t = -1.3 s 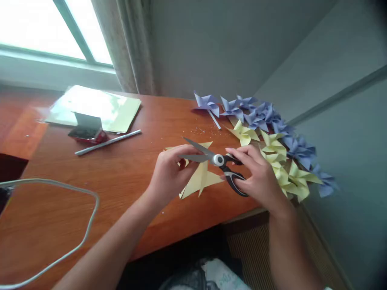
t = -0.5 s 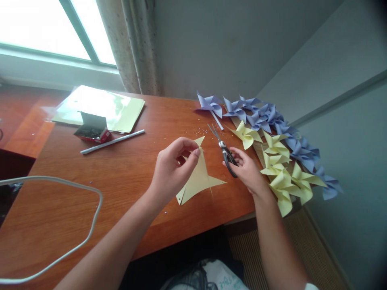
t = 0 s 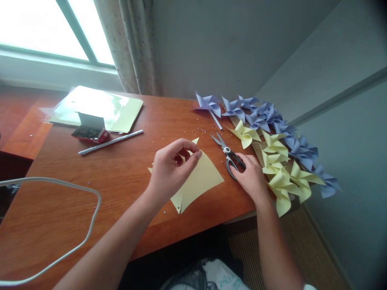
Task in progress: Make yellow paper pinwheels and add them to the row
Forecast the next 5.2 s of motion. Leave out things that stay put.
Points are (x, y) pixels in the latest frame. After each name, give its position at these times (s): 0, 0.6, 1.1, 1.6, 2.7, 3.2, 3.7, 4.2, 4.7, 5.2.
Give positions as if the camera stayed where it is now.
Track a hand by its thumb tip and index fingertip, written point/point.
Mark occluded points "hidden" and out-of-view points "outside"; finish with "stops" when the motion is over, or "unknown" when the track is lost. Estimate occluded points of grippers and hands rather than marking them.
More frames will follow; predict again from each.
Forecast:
yellow paper square with diagonal cuts: (190, 177) (189, 179) (193, 185) (193, 185) (192, 183) (200, 163) (203, 159) (199, 162) (192, 164) (189, 172)
left hand: (201, 154)/(197, 156) (203, 157)/(199, 159) (206, 161)/(205, 160) (207, 158)/(203, 161) (204, 152)/(198, 162) (184, 145)/(186, 145) (193, 146)/(193, 140) (191, 142)/(188, 144) (188, 143)/(183, 145) (199, 157)/(198, 162)
right hand: (232, 165)/(234, 155) (234, 166)/(234, 156) (211, 162)/(209, 163) (211, 163)/(209, 164) (214, 159)/(215, 161) (232, 154)/(233, 154) (236, 152)/(236, 154) (230, 155)/(230, 156) (234, 154)/(233, 154) (209, 149)/(208, 143)

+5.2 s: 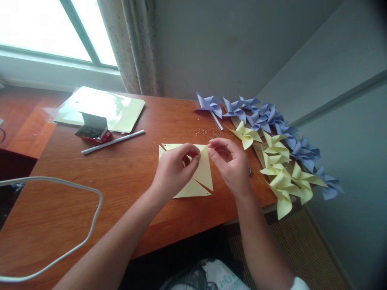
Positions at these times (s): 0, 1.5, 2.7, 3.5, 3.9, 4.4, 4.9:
yellow paper square with diagonal cuts: (190, 172) (190, 179) stops
left hand: (200, 157)/(199, 162) (205, 158)/(205, 162) stops
right hand: (209, 150)/(209, 144) (208, 155)/(203, 153) (208, 154)/(205, 155) stops

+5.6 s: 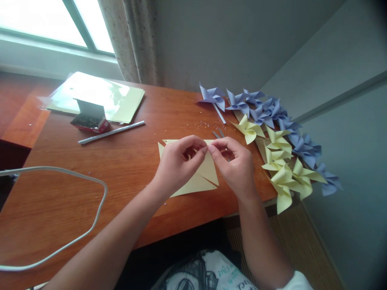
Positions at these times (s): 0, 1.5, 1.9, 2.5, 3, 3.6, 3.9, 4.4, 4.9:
left hand: (207, 151)/(207, 156) (204, 150)/(207, 154) (207, 150)/(206, 153) (208, 151)/(206, 153) (204, 149)/(204, 150) (201, 147)/(203, 149) stops
right hand: (210, 148)/(208, 150) (212, 148)/(210, 152) (213, 147)/(210, 150) (211, 148)/(208, 151) (209, 149)/(205, 148) (209, 149)/(202, 146) stops

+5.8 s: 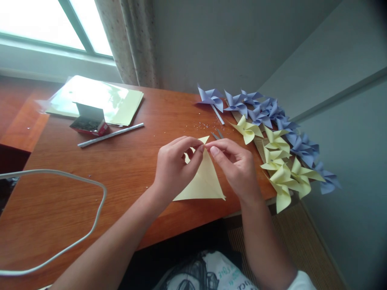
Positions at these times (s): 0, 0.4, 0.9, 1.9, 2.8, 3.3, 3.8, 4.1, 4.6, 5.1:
black and white scissors: (220, 137) (220, 137) (220, 137) (228, 149) (239, 146) (221, 156) stops
left hand: (203, 149)/(204, 153) (210, 152)/(210, 156) (211, 153)/(210, 154) (207, 152)/(207, 154) stops
right hand: (213, 149)/(204, 149) (211, 148)/(210, 150) (211, 146)/(210, 151) (234, 167)/(234, 154) (236, 164)/(239, 147) (222, 177)/(227, 149) (223, 175)/(228, 149) (223, 174)/(228, 149) (223, 171)/(226, 149) (222, 171)/(225, 149)

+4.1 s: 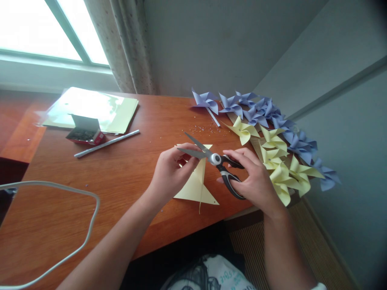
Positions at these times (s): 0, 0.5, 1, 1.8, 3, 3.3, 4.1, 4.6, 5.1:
black and white scissors: (215, 160) (214, 159) (214, 159) (216, 137) (227, 151) stops
yellow paper square with diagonal cuts: (195, 179) (193, 179) (193, 179) (191, 174) (189, 179) (187, 177) (180, 167) (178, 167) (180, 170)
left hand: (201, 157)/(203, 155) (200, 156)/(203, 156) (201, 156)/(202, 156) (199, 153)/(197, 157) (204, 157)/(198, 158) (202, 154)/(195, 156) (189, 145)/(185, 144) (184, 145)/(183, 145) (185, 145)/(183, 146)
right hand: (219, 178)/(222, 152) (218, 174)/(220, 152) (218, 174)/(219, 152) (215, 148)/(215, 146) (231, 164)/(235, 154) (231, 162)/(234, 153) (185, 148)/(185, 147) stops

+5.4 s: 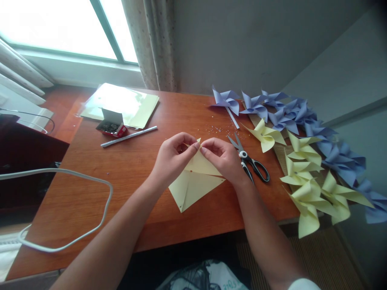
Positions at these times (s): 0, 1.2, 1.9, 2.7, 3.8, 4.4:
small metal pin: hidden hidden hidden (121, 114) (158, 128) (160, 131)
left hand: (202, 145)/(196, 148) (121, 123)/(118, 123) (119, 134)/(116, 128) (124, 117)/(121, 118) (160, 131)/(156, 132) (160, 132)/(159, 133)

